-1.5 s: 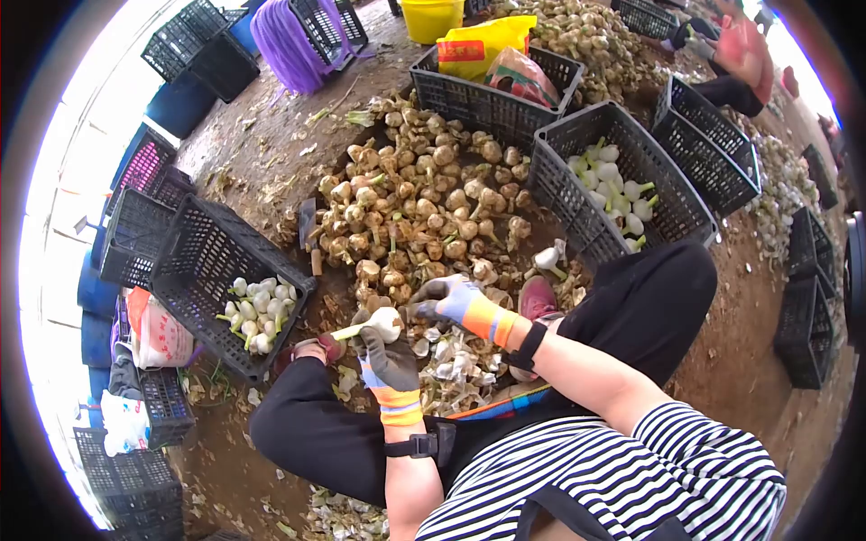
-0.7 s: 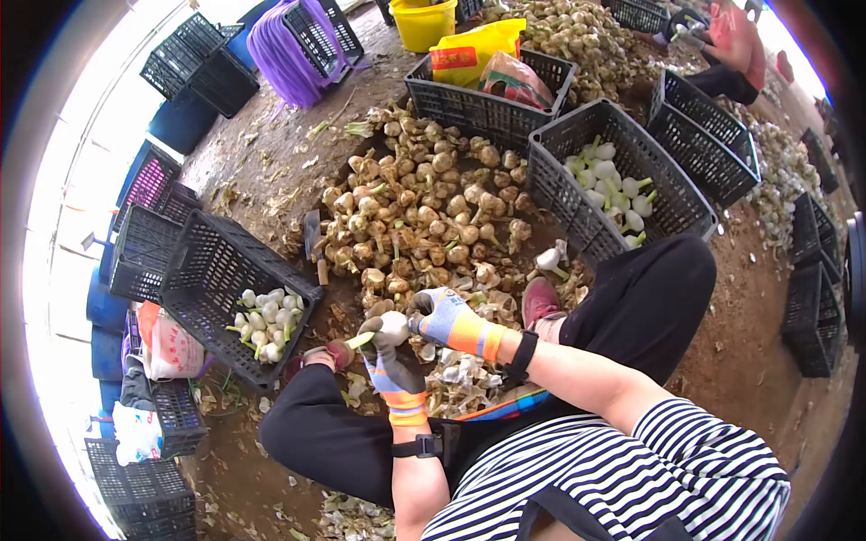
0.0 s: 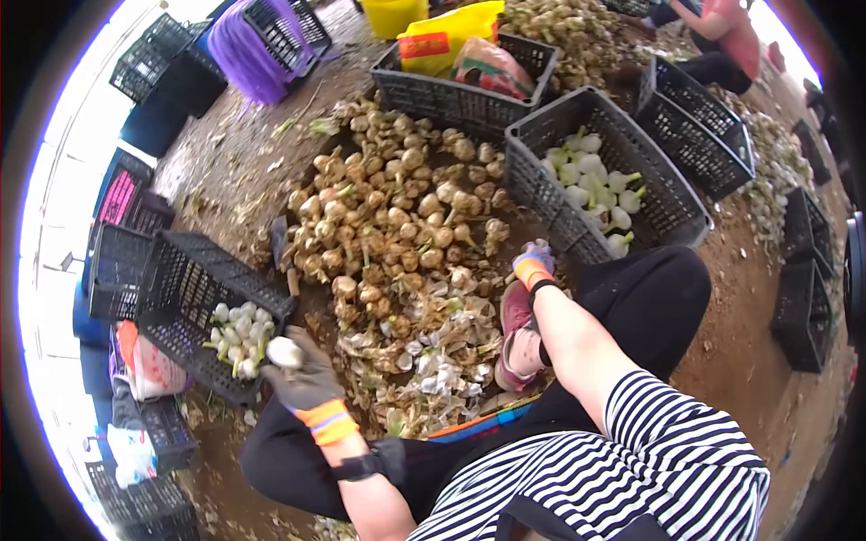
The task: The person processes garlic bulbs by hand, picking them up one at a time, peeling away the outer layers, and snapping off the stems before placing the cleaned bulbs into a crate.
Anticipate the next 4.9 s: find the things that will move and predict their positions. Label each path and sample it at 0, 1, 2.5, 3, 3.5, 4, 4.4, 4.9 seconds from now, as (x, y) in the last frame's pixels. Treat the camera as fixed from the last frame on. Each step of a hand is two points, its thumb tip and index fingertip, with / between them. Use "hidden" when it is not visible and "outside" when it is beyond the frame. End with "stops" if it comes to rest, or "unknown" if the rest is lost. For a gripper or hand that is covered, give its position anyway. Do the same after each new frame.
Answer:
garlic bulb with stem: hidden (346, 367) (338, 401) (325, 391) (321, 401) (323, 406) (324, 409) (336, 421)
left hand: (268, 364)/(280, 342) (318, 371)/(330, 349) (313, 419)/(299, 383) (331, 411)/(304, 385) (336, 416)/(302, 389) (342, 422)/(295, 393) (349, 412)/(305, 389) (368, 414)/(314, 395)
right hand: (519, 251)/(529, 243) (353, 344)/(346, 336) (359, 381)/(343, 368) (346, 383)/(340, 366) (349, 382)/(338, 367) (338, 359)/(337, 349) (338, 408)/(326, 382) (351, 406)/(348, 396)

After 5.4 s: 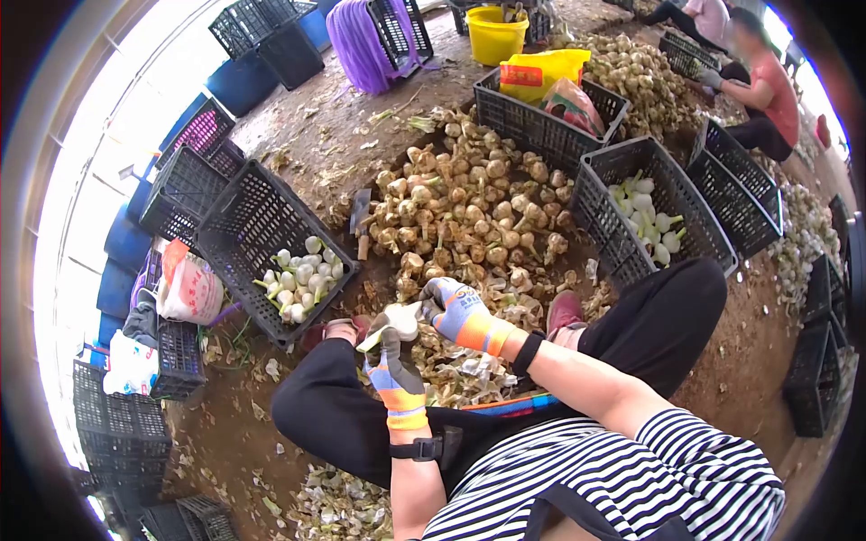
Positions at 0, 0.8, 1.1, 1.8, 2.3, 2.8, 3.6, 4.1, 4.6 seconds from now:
garlic bulb with stem: (399, 322) (275, 242) hidden hidden hidden hidden hidden hidden hidden
garlic bulb with stem: hidden (432, 269) (433, 275) (413, 305) (407, 304) (393, 312) (392, 324) (389, 322) (397, 323)
left hand: (387, 332)/(381, 318) (308, 323)/(319, 310) (365, 312)/(354, 307) (427, 315)/(397, 287) (404, 319)/(383, 294) (389, 316)/(384, 298) (424, 324)/(383, 298) (416, 326)/(378, 297) (425, 326)/(383, 297)
right hand: (426, 308)/(427, 295) (437, 297)/(432, 278) (442, 293)/(432, 280) (412, 288)/(416, 284) (431, 295)/(420, 279) (420, 306)/(410, 294) (411, 316)/(411, 304) (414, 311)/(408, 302) (415, 321)/(414, 311)

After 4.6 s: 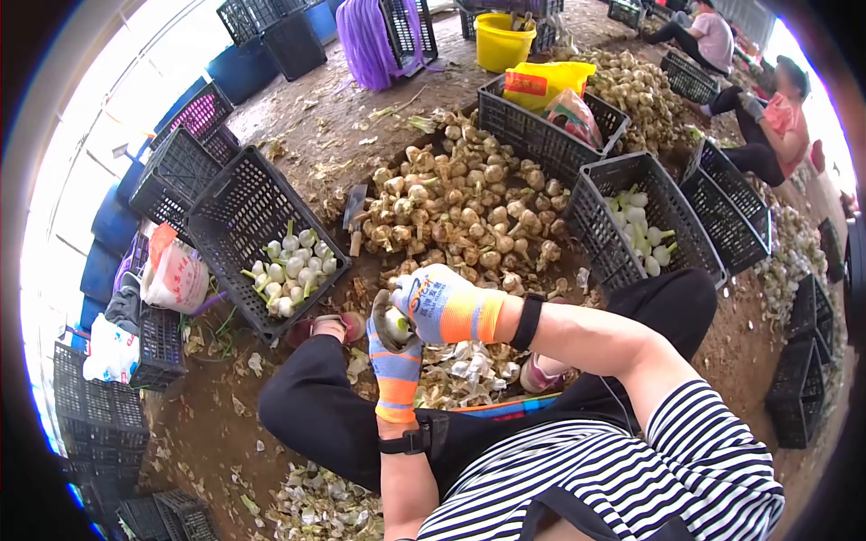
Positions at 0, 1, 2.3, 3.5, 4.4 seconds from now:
garlic bulb with stem: (398, 319) (378, 314) (378, 313) (390, 311) (419, 301)
left hand: (424, 324)/(383, 292) (375, 321)/(366, 311) (387, 318)/(374, 307) (397, 319)/(365, 291) (406, 311)/(400, 308)
right hand: (416, 318)/(415, 308) (414, 289)/(413, 274) (396, 311)/(401, 301) (405, 295)/(388, 287) (427, 320)/(407, 284)

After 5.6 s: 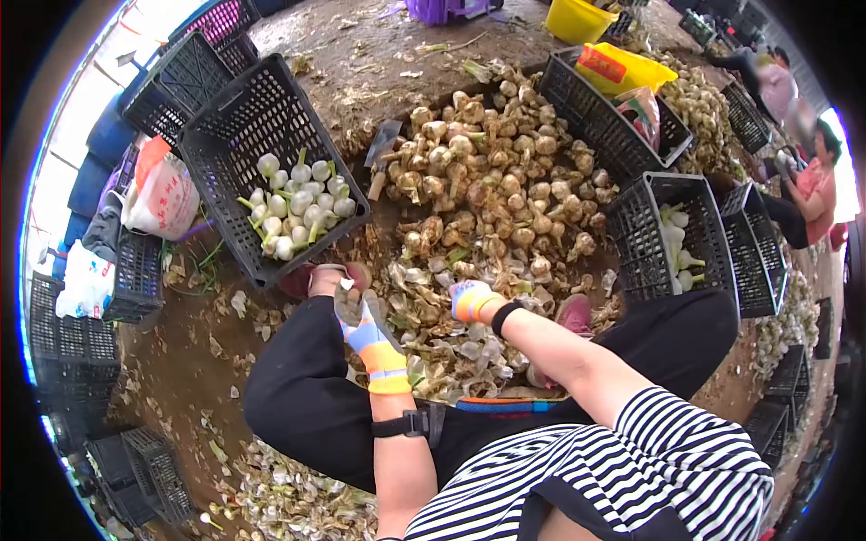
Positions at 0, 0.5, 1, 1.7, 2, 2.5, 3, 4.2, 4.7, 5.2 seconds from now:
garlic bulb with stem: hidden (413, 285) (454, 308) (487, 315) (484, 307) (493, 312) (464, 318) (436, 313) (427, 311) (416, 303)
left hand: (364, 294)/(343, 285) (417, 294)/(393, 270) (474, 324)/(441, 285) (497, 330)/(465, 288) (501, 326)/(469, 283) (505, 333)/(473, 286) (490, 331)/(460, 289) (427, 323)/(412, 309) (427, 325)/(409, 301) (421, 317)/(415, 305)
right hand: (454, 304)/(453, 298) (429, 273)/(416, 267) (472, 301)/(462, 287) (514, 313)/(502, 298) (501, 305)/(490, 287) (520, 302)/(509, 284) (489, 310)/(487, 292) (470, 307)/(473, 284) (456, 313)/(448, 298) (440, 303)/(445, 295)

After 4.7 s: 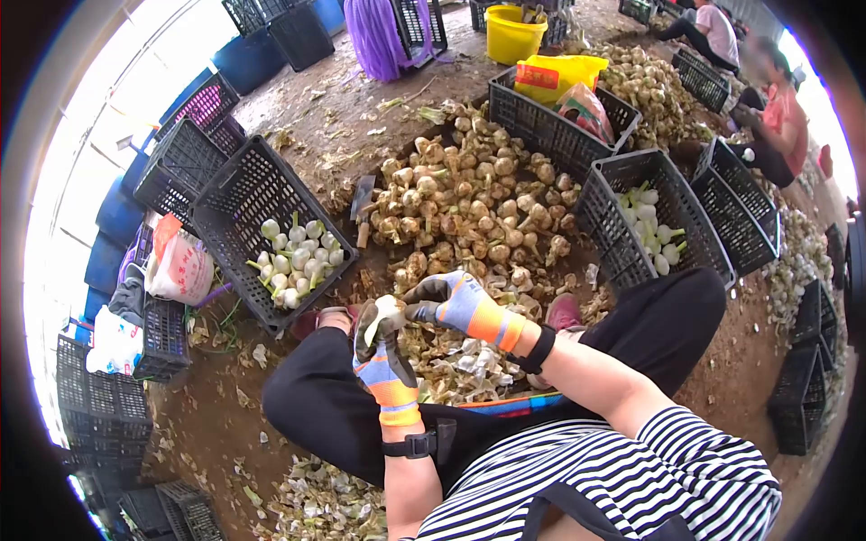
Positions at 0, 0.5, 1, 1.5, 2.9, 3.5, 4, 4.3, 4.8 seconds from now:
large garlic bulb with stem: hidden hidden hidden hidden (403, 266) (390, 271) (421, 276) (437, 283) (451, 283)
left hand: (388, 322)/(374, 308) (391, 322)/(382, 312) (389, 322)/(377, 311) (377, 323)/(369, 311) (365, 316)/(359, 309) (344, 298)/(333, 293) (438, 298)/(402, 266) (456, 305)/(425, 272) (478, 307)/(440, 273)
right hand: (412, 310)/(406, 301) (403, 308)/(408, 302) (416, 302)/(415, 288) (406, 303)/(392, 259) (432, 300)/(429, 291) (398, 279)/(391, 261) (426, 262)/(425, 252) (463, 274)/(454, 264) (480, 279)/(471, 261)

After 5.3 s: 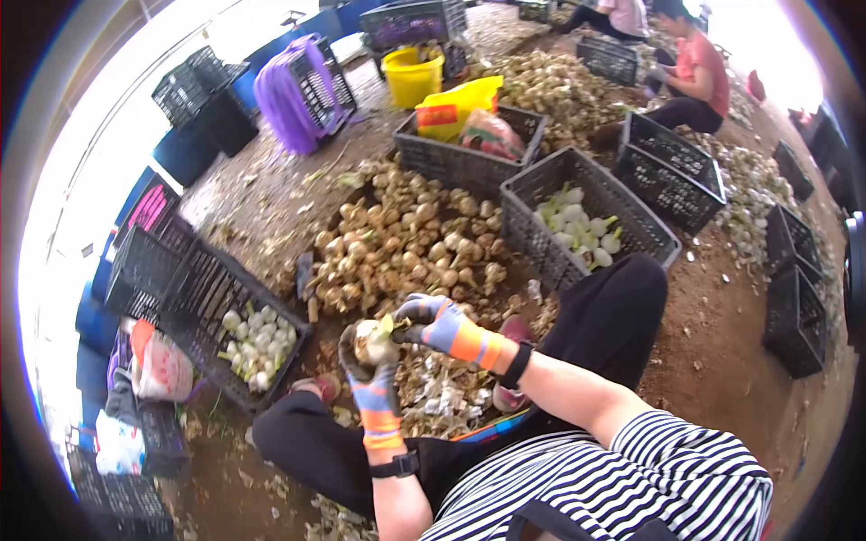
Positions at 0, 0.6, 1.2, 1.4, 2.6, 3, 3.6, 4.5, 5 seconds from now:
large garlic bulb with stem: (375, 342) (360, 359) (355, 372) (348, 395) (339, 380) (327, 384) (450, 218) hidden hidden
garlic bulb with stem: hidden (358, 329) (358, 329) (358, 329) (358, 329) (358, 329) (363, 334) (376, 347) (375, 360)
left hand: (383, 350)/(355, 330) (375, 367)/(344, 340) (368, 384)/(335, 353) (361, 412)/(331, 368) (315, 388)/(320, 370) (302, 388)/(316, 370) (326, 304)/(335, 288) (400, 359)/(360, 338) (370, 369)/(345, 347)
right hand: (400, 337)/(393, 324) (385, 349)/(381, 336) (376, 349)/(376, 335) (412, 280)/(404, 275) (371, 348)/(369, 333) (428, 358)/(426, 347) (359, 336)/(351, 328) (382, 331)/(381, 323) (400, 346)/(388, 332)

